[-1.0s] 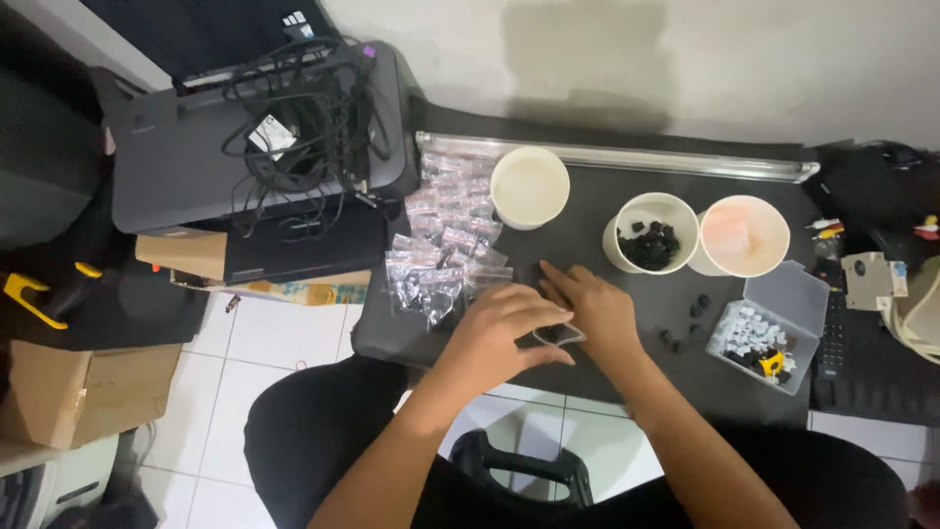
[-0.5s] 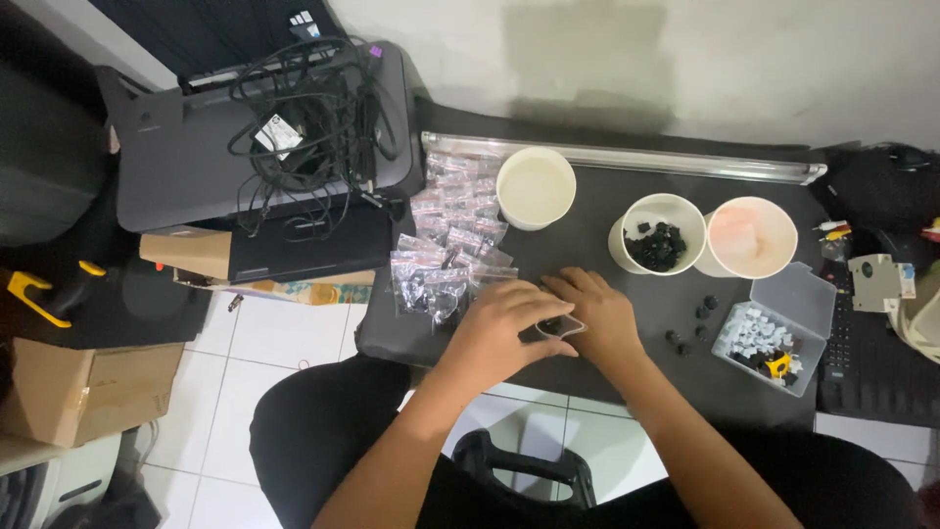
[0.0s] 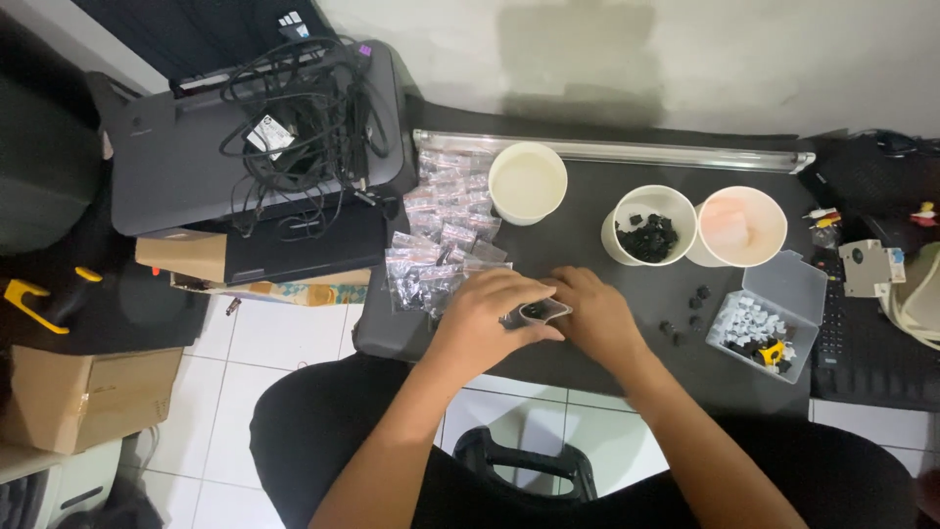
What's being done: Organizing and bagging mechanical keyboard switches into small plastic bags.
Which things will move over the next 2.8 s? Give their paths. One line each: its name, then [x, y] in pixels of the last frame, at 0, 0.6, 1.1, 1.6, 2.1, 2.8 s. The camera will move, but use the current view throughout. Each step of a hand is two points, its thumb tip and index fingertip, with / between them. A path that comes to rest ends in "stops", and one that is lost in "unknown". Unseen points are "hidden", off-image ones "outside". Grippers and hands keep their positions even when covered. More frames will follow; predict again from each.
small clear zip bag: [539, 312] [570, 307] [553, 302] [544, 311] [583, 303] [588, 300]
black keyboard switch: hidden [565, 308] [548, 303] [541, 310] [574, 301] hidden
left hand: [555, 332]/[557, 291] [582, 341]/[583, 269] [591, 341]/[559, 279] [555, 336]/[556, 281] [567, 313]/[572, 287] [571, 302]/[566, 303]
right hand: [552, 305]/[547, 291] [592, 313]/[601, 281] [602, 315]/[590, 299] [580, 335]/[573, 316] [610, 311]/[603, 301] [612, 307]/[611, 304]

